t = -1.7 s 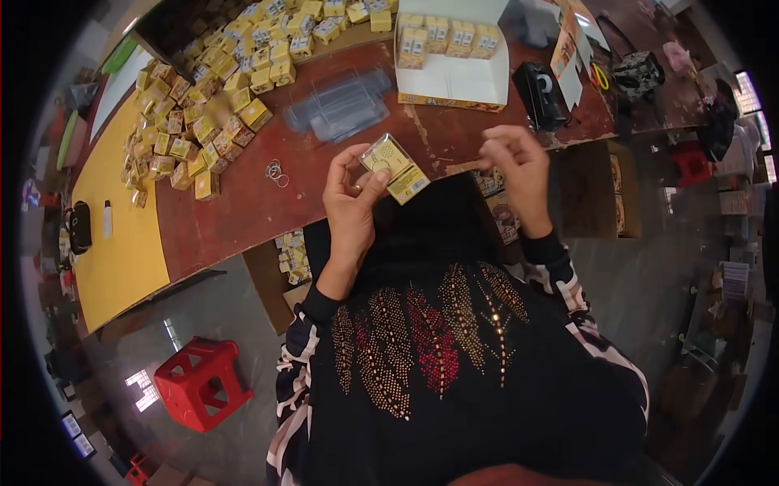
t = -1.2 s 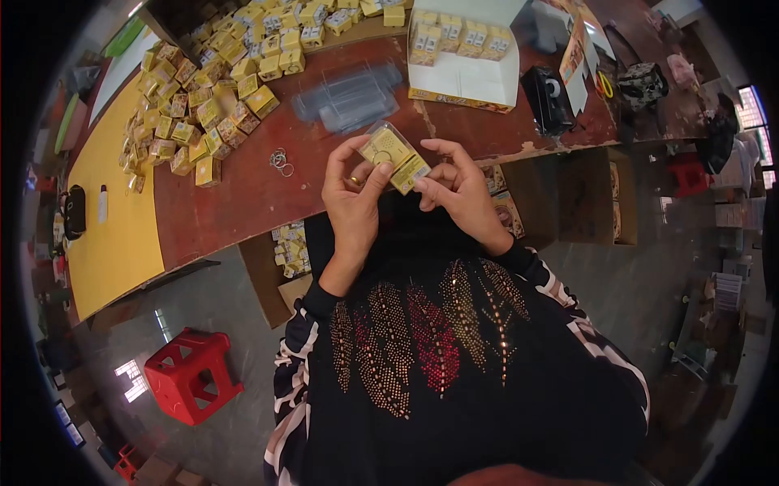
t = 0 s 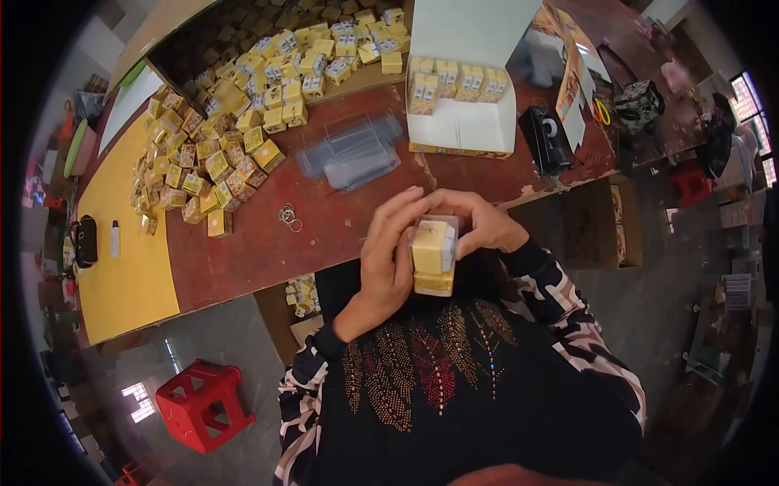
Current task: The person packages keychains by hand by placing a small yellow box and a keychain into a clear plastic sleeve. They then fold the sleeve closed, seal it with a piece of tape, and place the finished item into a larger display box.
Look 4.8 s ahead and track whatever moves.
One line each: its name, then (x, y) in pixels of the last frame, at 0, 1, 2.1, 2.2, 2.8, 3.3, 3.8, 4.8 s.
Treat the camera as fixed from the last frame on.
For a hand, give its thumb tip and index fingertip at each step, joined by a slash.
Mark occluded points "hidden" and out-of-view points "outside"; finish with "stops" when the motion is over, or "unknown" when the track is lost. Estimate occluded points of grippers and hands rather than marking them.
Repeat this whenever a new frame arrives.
clear package with yellow box and keychain: (435, 255) (449, 94) stops
clear plastic sleeve: hidden (349, 139) (353, 247) (347, 250) (308, 271) (332, 262) (365, 252) (369, 264)
small yellow box: (268, 156) (268, 156) (268, 156) (268, 156) (266, 159) (400, 204) (364, 207) (356, 242)
left hand: (422, 235)/(428, 197) (333, 126)/(328, 115) (364, 267)/(344, 226) (354, 271)/(337, 236) (279, 276)/(298, 257) (325, 271)/(306, 240) (360, 267)/(339, 233) (353, 258)/(344, 230)
right hand: (454, 262)/(414, 210) (462, 104)/(458, 79) (381, 257)/(357, 233) (374, 228)/(364, 227) (273, 158)/(263, 144) (405, 209)/(378, 185) (381, 219)/(376, 188) (377, 243)/(365, 214)

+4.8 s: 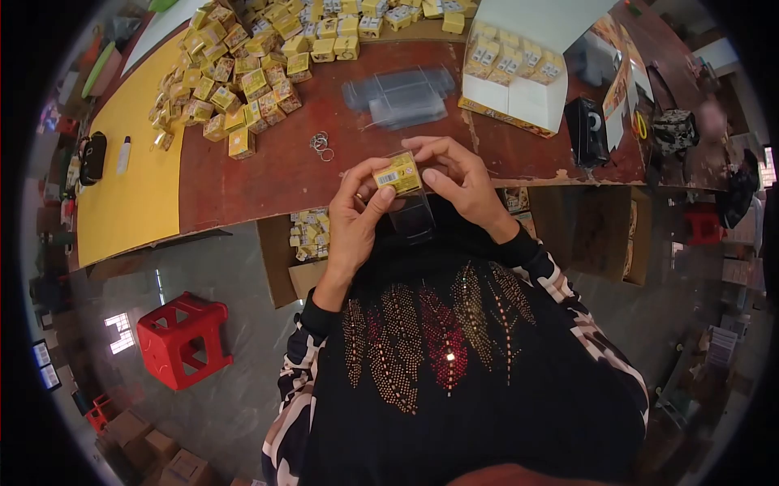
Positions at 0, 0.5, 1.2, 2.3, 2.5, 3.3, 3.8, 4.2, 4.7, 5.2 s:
clear plastic sleeve: (408, 200) (417, 194) (416, 199) (383, 184) (388, 196) (356, 156) (370, 168) (427, 237) (432, 243) (433, 241)
small yellow box: (398, 175) (415, 178) (416, 187) (381, 186) (365, 199) (363, 171) (384, 194) (430, 259) stops
yellow keychain: (346, 47) (346, 47) (346, 47) (346, 47) (346, 47) (334, 94) (367, 164) (426, 233) (432, 239) (432, 236)
left hand: (392, 190)/(388, 160) (408, 191)/(386, 154) (415, 201)/(389, 152) (385, 201)/(371, 153) (373, 217)/(367, 168) (357, 181)/(340, 149) (376, 196)/(336, 144) (417, 240)/(413, 211) (424, 235)/(421, 221) (424, 221)/(423, 215)
right hand: (421, 179)/(414, 148) (427, 179)/(431, 162) (423, 172)/(424, 167) (407, 185)/(391, 157) (362, 50)/(369, 38) (352, 106)/(343, 70) (391, 159)/(372, 109) (433, 230)/(429, 213) (438, 228)/(438, 223) (431, 216)/(435, 213)

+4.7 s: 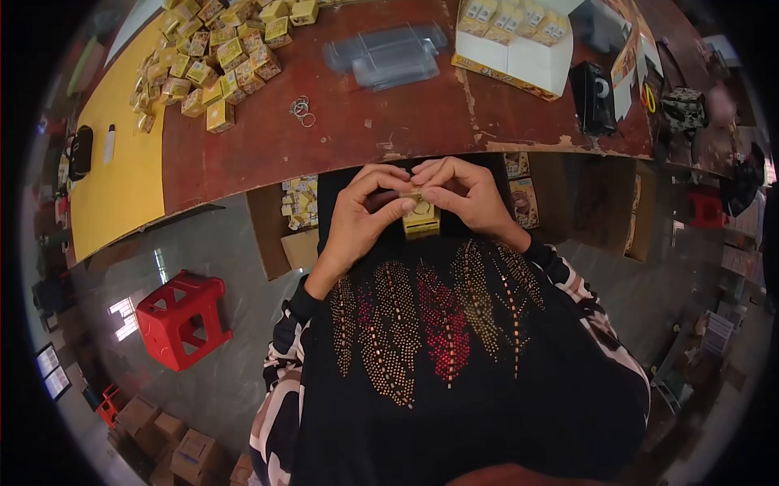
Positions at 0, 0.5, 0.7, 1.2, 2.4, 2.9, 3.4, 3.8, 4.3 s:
clear plastic sleeve: (420, 213) (421, 211) (421, 213) (423, 214) (432, 195) (429, 154) (440, 128) (447, 149) (448, 161)
small yellow box: (421, 227) (422, 228) (424, 231) (424, 231) (432, 216) (435, 176) (435, 144) (450, 174) (450, 182)
yellow keychain: (420, 208) (419, 205) (420, 206) (422, 207) (431, 185) (427, 143) (444, 126) (450, 142) (448, 148)
left hand: (411, 203)/(408, 188) (411, 188)/(410, 181) (411, 185)/(410, 181) (409, 200)/(413, 188) (418, 196)/(413, 171) (413, 160)/(401, 133) (430, 155)/(440, 143) (439, 168)/(438, 141) (434, 164)/(427, 140)
right hand: (427, 196)/(427, 191) (419, 183)/(423, 180) (419, 180)/(425, 180) (429, 188)/(427, 188) (613, 124)/(608, 125) (617, 133)/(614, 133) (468, 145)/(468, 101) (464, 142)/(476, 110) (616, 107)/(616, 103)

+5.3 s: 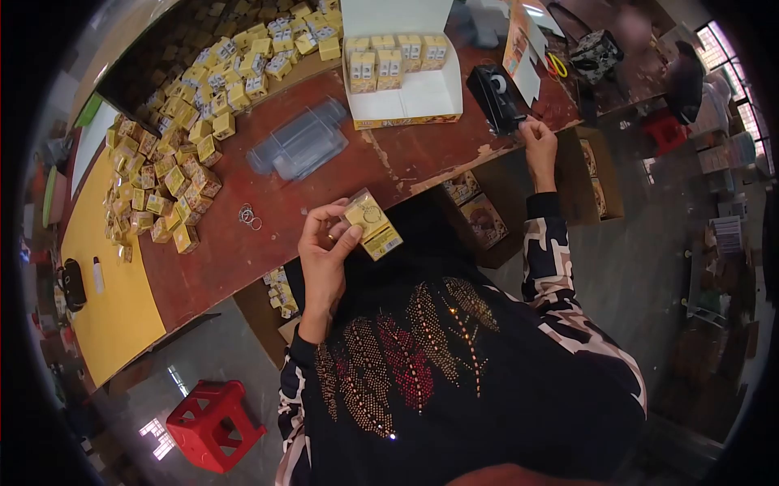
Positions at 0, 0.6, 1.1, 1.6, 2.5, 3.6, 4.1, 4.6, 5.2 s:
clear plastic sleeve: (372, 225) (339, 202) (342, 211) (364, 199) (428, 58) (412, 68) stops
small yellow box: (381, 241) (356, 215) (357, 223) (386, 154) (426, 69) (412, 78) stops
yellow keychain: (366, 215) (329, 195) (334, 204) (364, 199) (428, 50) (414, 60) stops
clear plastic sleeve: hidden hidden hidden hidden (309, 142) (307, 205) (274, 251) (239, 281) (282, 264)
small yellow box: (207, 183) (207, 183) (207, 183) (207, 183) (207, 183) (207, 183) (207, 183) (209, 182) (345, 149)
left hand: (358, 228)/(343, 211) (325, 212)/(304, 199) (321, 214)/(310, 201) (356, 226)/(356, 217) (297, 154)/(282, 121) (289, 208)/(279, 184) (283, 266)/(263, 242) (223, 294)/(234, 270) (280, 279)/(264, 249)
right hand: (522, 122)/(520, 124) (376, 220)/(373, 173) (369, 231)/(363, 209) (393, 131)/(381, 167) (435, 66)/(437, 39) (342, 203)/(319, 192) (258, 186)/(247, 186) (217, 189)/(205, 167) (361, 160)/(341, 139)

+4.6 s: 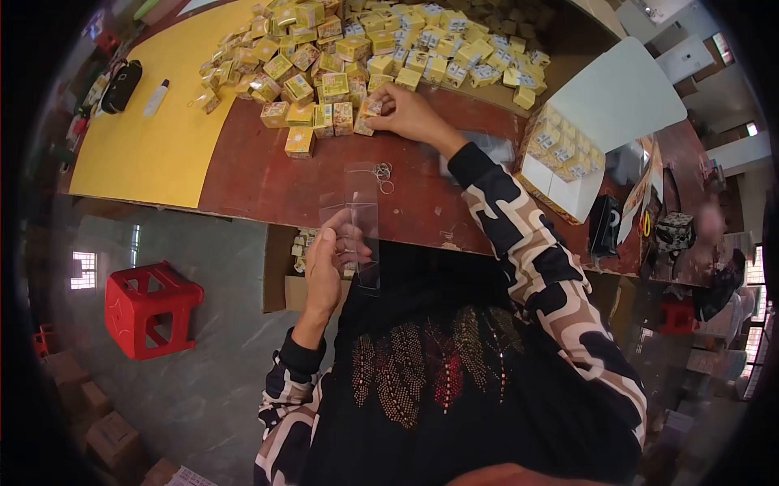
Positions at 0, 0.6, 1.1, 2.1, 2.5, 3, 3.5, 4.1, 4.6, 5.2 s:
clear plastic sleeve: (353, 228) (423, 249) (447, 246) (474, 251) (484, 246) (484, 264) (487, 262) (482, 267) (441, 250) (387, 206)
small yellow box: (368, 115) (524, 199) (511, 225) (507, 214) (486, 233) (485, 248) (486, 251) (482, 254) (422, 249) (384, 232)
left hand: (330, 230)/(348, 214) (419, 262)/(411, 224) (440, 258)/(437, 231) (471, 259)/(466, 221) (478, 260)/(469, 217) (484, 262)/(484, 230) (489, 267)/(481, 221) (483, 264)/(484, 237) (426, 261)/(435, 209) (382, 237)/(379, 204)
right hand: (375, 129)/(375, 100) (534, 218)/(527, 189) (525, 206)/(513, 225) (514, 233)/(523, 208) (498, 245)/(497, 222) (493, 253)/(494, 231) (494, 250)/(498, 240) (495, 249)/(493, 247) (457, 180)/(454, 161) (409, 94)/(411, 68)

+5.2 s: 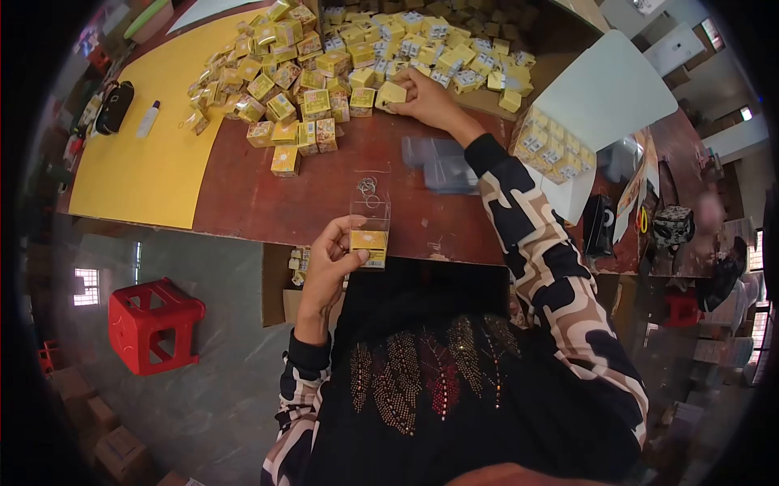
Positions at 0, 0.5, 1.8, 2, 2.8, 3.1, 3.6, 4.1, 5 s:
clear plastic sleeve: (370, 222) (410, 232) (422, 255) (432, 252) (441, 253) (448, 254) (455, 263) (486, 278) (482, 274)
small yellow box: (369, 248) (406, 262) (420, 271) (426, 263) (435, 263) (441, 268) (453, 285) (460, 293) (468, 285)
yellow keychain: (391, 96) (499, 196) (504, 236) (507, 221) (485, 224) (474, 229) (455, 254) (490, 279) (484, 272)
left hand: (366, 254)/(363, 220) (402, 266)/(402, 232) (417, 272)/(417, 241) (426, 272)/(421, 238) (436, 277)/(428, 237) (443, 285)/(436, 241) (450, 285)/(435, 226) (459, 303)/(489, 279) (464, 294)/(488, 240)
right hand: (390, 106)/(392, 80) (506, 204)/(496, 179) (501, 244)/(503, 223) (522, 237)/(526, 214) (494, 248)/(508, 217) (486, 248)/(496, 218) (475, 266)/(477, 218) (487, 301)/(514, 246) (505, 267)/(506, 261)

